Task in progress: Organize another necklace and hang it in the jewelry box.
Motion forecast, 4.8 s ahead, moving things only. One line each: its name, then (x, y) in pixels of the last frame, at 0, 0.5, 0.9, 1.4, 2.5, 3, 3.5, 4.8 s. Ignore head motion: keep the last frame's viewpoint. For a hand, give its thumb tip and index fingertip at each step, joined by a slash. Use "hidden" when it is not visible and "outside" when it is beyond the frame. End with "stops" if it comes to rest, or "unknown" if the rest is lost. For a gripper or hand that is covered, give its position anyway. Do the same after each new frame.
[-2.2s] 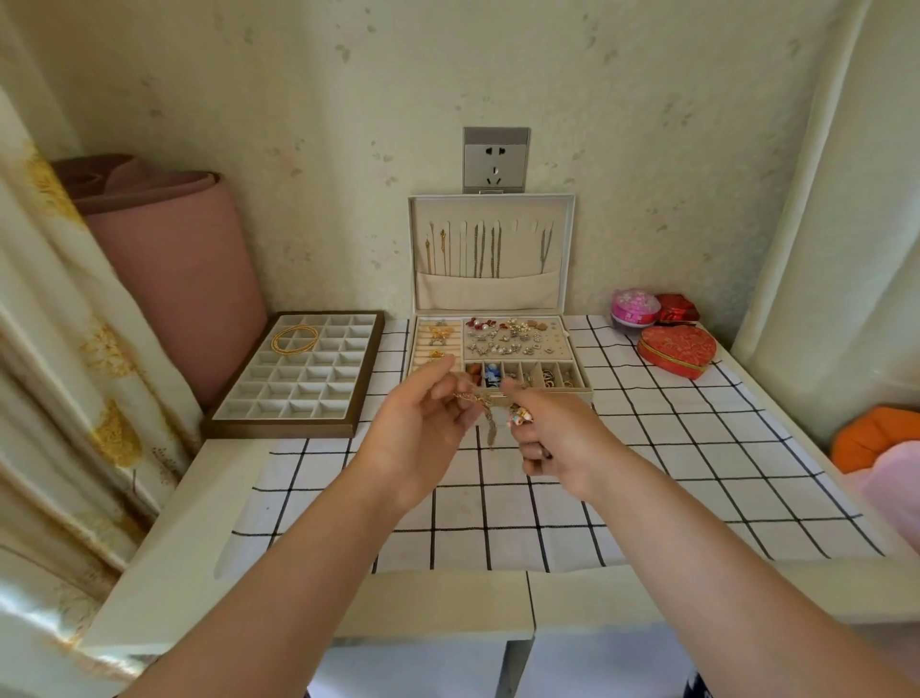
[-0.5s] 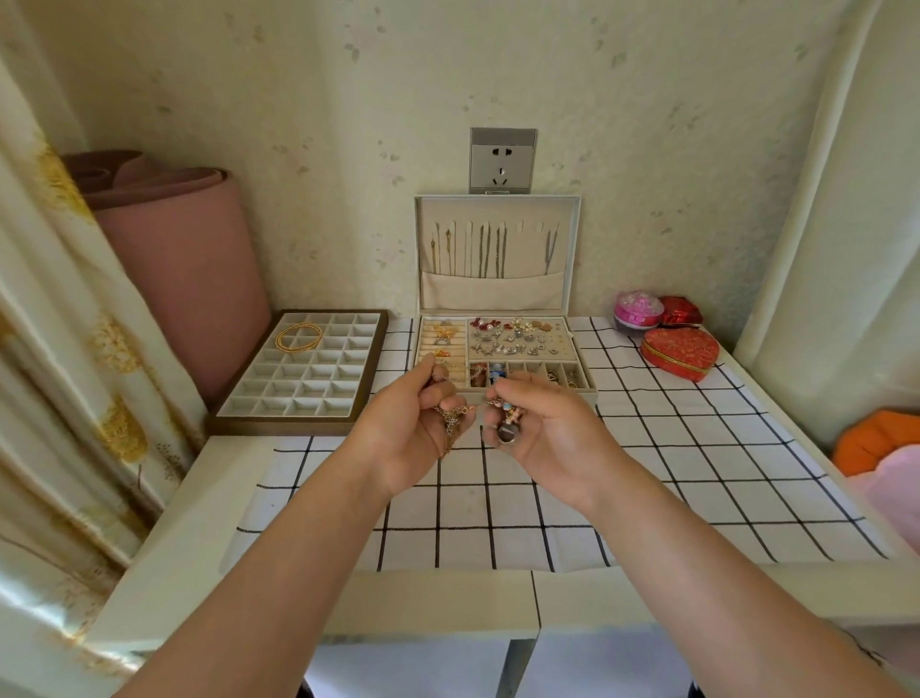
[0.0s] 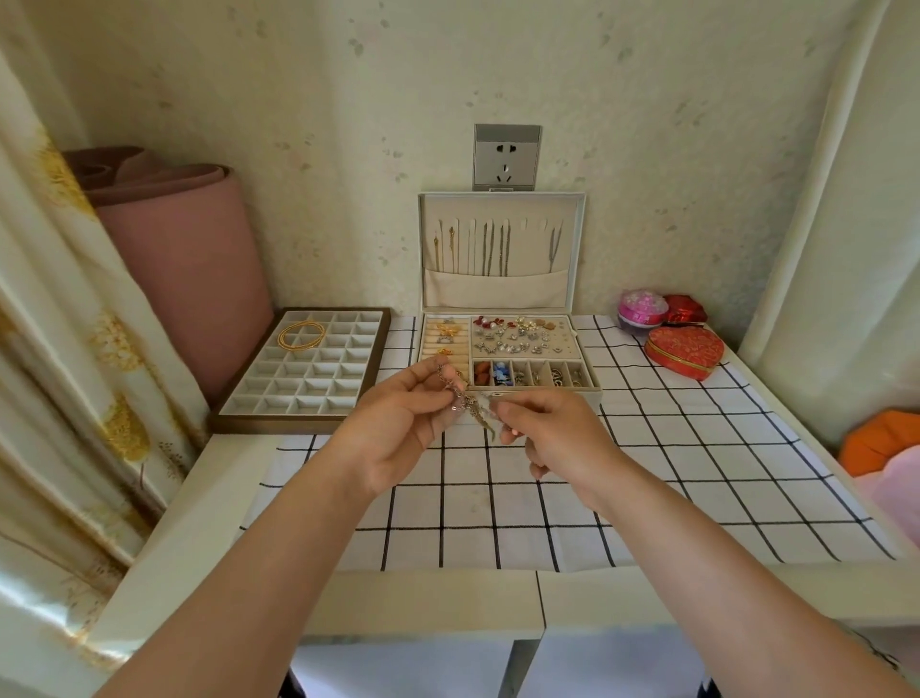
tangled chain necklace with ring pendants: (479, 410) (463, 462) (478, 467) (481, 466) (460, 464) (462, 472) (453, 468) (473, 433)
left hand: (456, 396)/(461, 361) (398, 444)/(445, 421) (424, 444)/(436, 459) (472, 444)/(484, 423) (421, 395)/(430, 399) (422, 442)/(423, 460) (399, 468)/(423, 485) (435, 440)/(455, 444)
right hand: (500, 403)/(490, 399) (516, 453)/(492, 443) (511, 437)/(519, 464) (513, 433)/(510, 447) (521, 462)/(519, 460) (514, 462)/(491, 449) (472, 434)/(469, 448) (485, 419)/(470, 422)

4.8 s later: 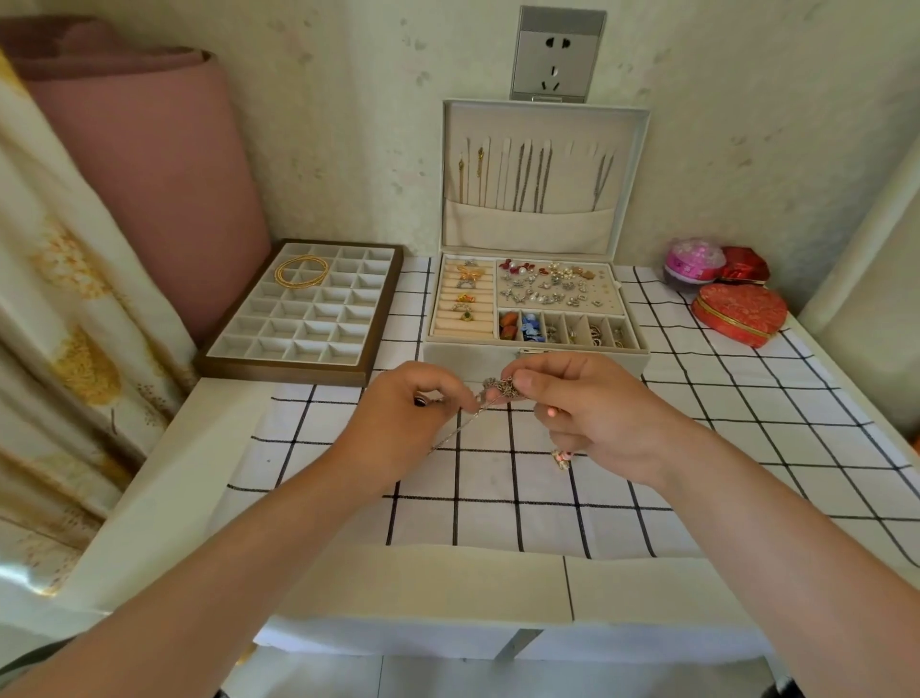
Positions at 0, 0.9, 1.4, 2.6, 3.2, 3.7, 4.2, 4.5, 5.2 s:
tangled chain necklace with ring pendants: (499, 396) (490, 391) (508, 410) (496, 418) (497, 416) (513, 423) (500, 420) (505, 424) (479, 415)
left hand: (453, 401)/(477, 407) (486, 400)/(481, 391) (468, 410)/(472, 416) (490, 400)/(491, 400) (479, 390)/(489, 390) (502, 407)/(506, 384) (483, 385)/(497, 388) (474, 378)/(481, 393) (446, 345)/(444, 369)
right hand: (514, 380)/(497, 383) (489, 386)/(482, 380) (514, 374)/(511, 396) (510, 376)/(505, 379) (507, 391)/(501, 400) (511, 383)/(502, 398) (503, 388)/(490, 379) (505, 398)/(500, 396) (547, 342)/(544, 378)

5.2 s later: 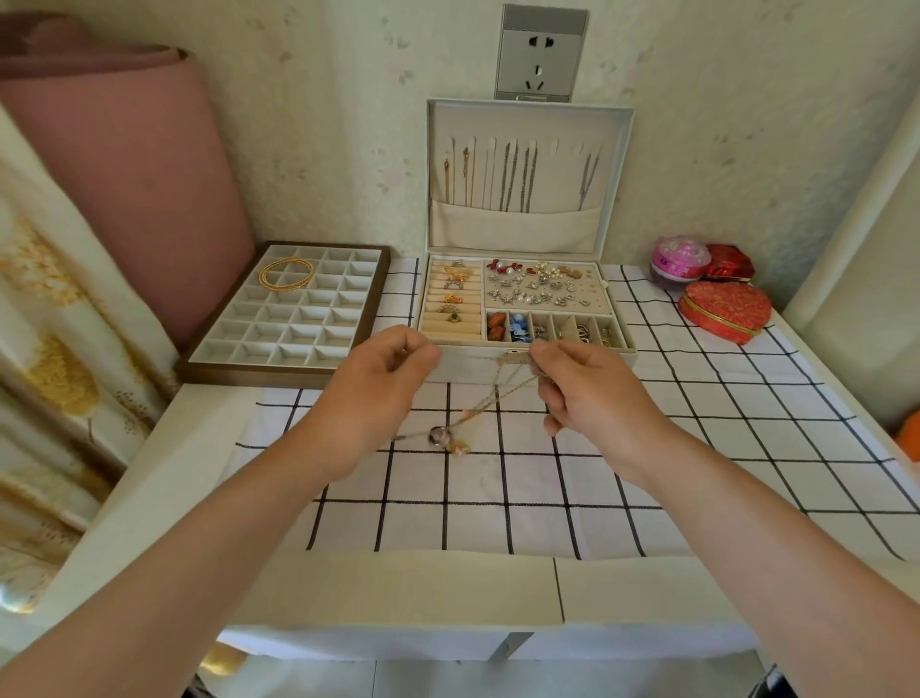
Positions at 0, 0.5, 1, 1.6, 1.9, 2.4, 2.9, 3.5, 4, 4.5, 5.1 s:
tangled chain necklace with ring pendants: (467, 417) (477, 429) (498, 418) (479, 448) (480, 437) (495, 425) (484, 413) (492, 423) (493, 422) (488, 438) (491, 396)
left hand: (432, 348)/(431, 372) (449, 355)/(406, 386) (447, 395)/(467, 423) (461, 446)/(464, 443) (444, 437)/(488, 426) (466, 427)/(456, 447) (429, 370)/(434, 394) (448, 403)/(437, 417) (501, 417)/(503, 412) (500, 408)/(511, 432) (502, 353)/(508, 367)
right hand: (534, 343)/(531, 379) (519, 358)/(520, 361) (535, 339)/(533, 350) (525, 364)/(504, 365) (516, 378)/(497, 365) (512, 393)/(502, 370) (503, 405)/(478, 399) (496, 396)/(498, 409) (496, 374)/(504, 415) (485, 372)/(500, 419) (493, 383)/(485, 355)

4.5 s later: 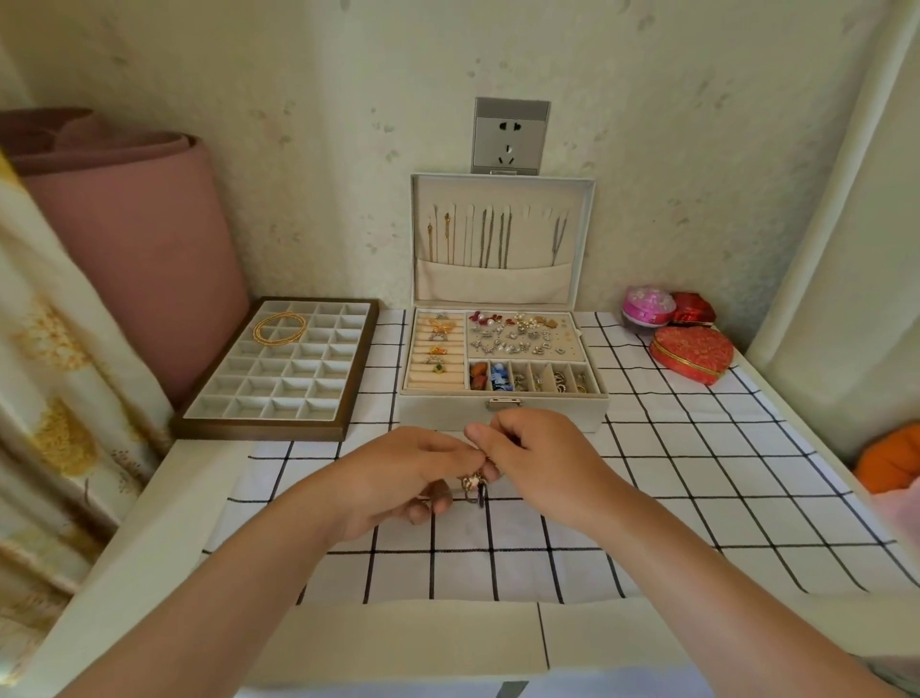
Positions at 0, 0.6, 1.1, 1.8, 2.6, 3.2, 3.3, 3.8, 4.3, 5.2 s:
tangled chain necklace with ring pendants: (471, 485) (472, 446) (493, 475) (490, 464) (446, 484) (491, 488) (492, 488) (485, 494) (493, 479) (487, 459)
left hand: (482, 456)/(493, 478) (482, 405)/(488, 416) (459, 389)/(469, 411) (415, 383)/(405, 405) (345, 459)/(356, 470) (479, 492)/(491, 487) (471, 500)/(480, 497) (487, 499)/(488, 489) (487, 475)/(493, 475) (492, 444)/(498, 432)
right hand: (467, 422)/(483, 467) (473, 434)/(466, 408) (539, 383)/(519, 394) (509, 375)/(518, 392) (473, 445)/(449, 426) (501, 482)/(495, 480) (507, 481)/(500, 479) (491, 496)/(482, 490) (498, 457)/(499, 476) (504, 424)/(499, 451)

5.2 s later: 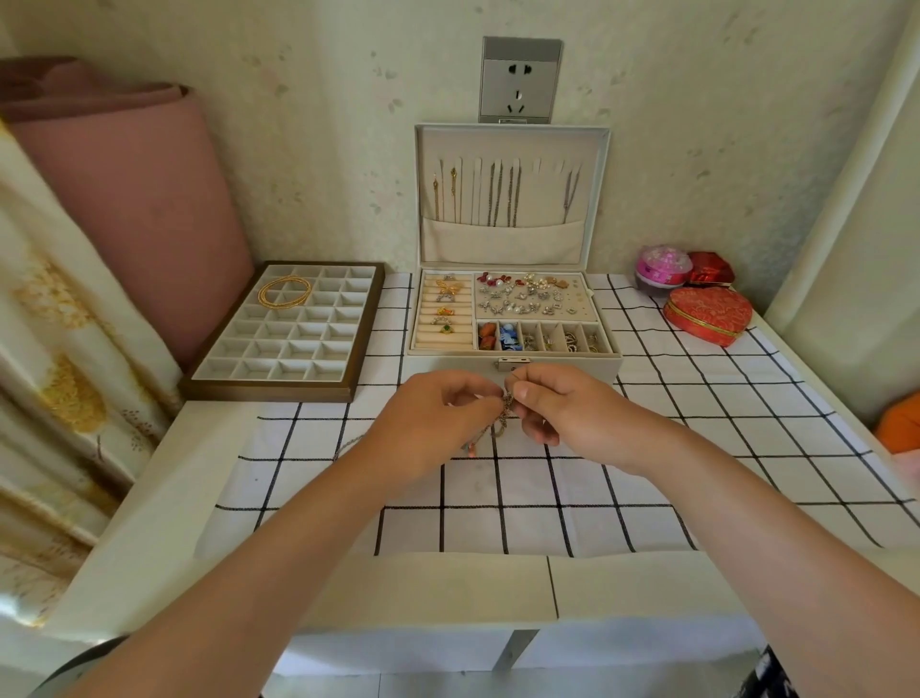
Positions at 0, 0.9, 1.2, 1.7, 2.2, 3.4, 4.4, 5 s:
tangled chain necklace with ring pendants: (496, 417) (480, 423) (487, 427) (497, 421) (463, 428) (499, 400) (500, 470) (518, 473)
left hand: (501, 402)/(507, 390) (497, 380)/(491, 384) (503, 385)/(497, 389) (499, 413)/(497, 431) (465, 368)/(469, 388) (415, 315)/(407, 345) (416, 395)/(407, 404) (524, 451)/(534, 454)
right hand: (514, 383)/(509, 410) (492, 400)/(484, 394) (489, 399)/(487, 389) (508, 397)/(514, 426) (514, 350)/(548, 387) (552, 324)/(565, 364) (539, 422)/(547, 434) (538, 477)/(535, 471)

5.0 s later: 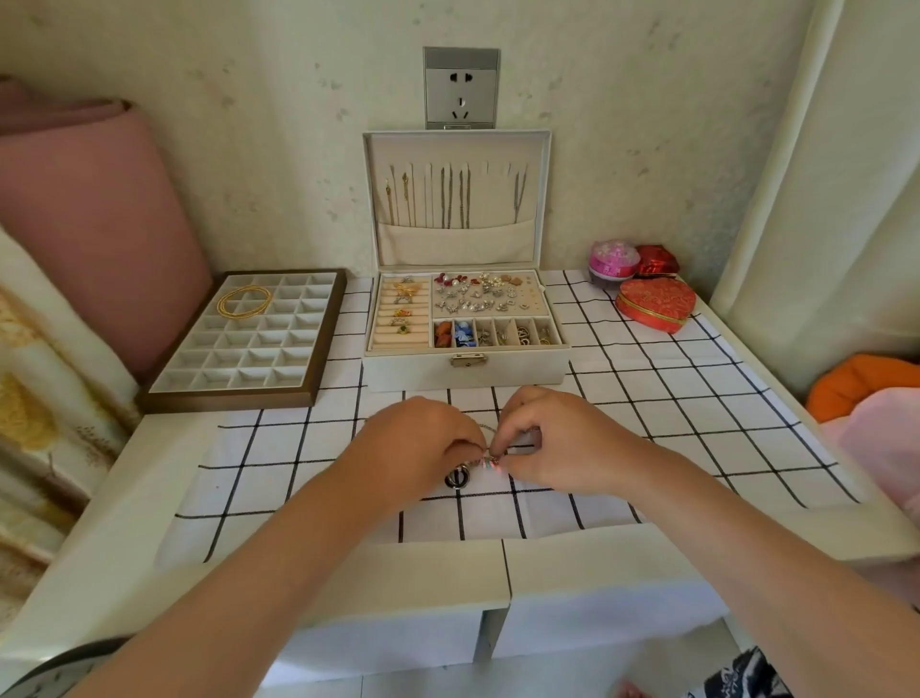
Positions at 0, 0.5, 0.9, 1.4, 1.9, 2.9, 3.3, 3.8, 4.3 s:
tangled chain necklace with ring pendants: (474, 463) (467, 430) (463, 434) (449, 429) (440, 434) (448, 418) (465, 423) (469, 416) (502, 418)
left hand: (479, 442)/(490, 445) (446, 401)/(477, 415) (454, 409)/(469, 440) (471, 405)/(473, 414) (453, 383)/(463, 408) (419, 381)/(429, 411) (453, 384)/(428, 405) (413, 358)/(411, 353) (479, 381)/(483, 345)
right hand: (493, 466)/(489, 461) (495, 411)/(492, 420) (499, 400)/(493, 412) (483, 399)/(476, 407) (475, 404)/(464, 401) (504, 376)/(509, 387) (476, 400)/(505, 392) (478, 404)/(521, 389) (508, 416)/(533, 376)

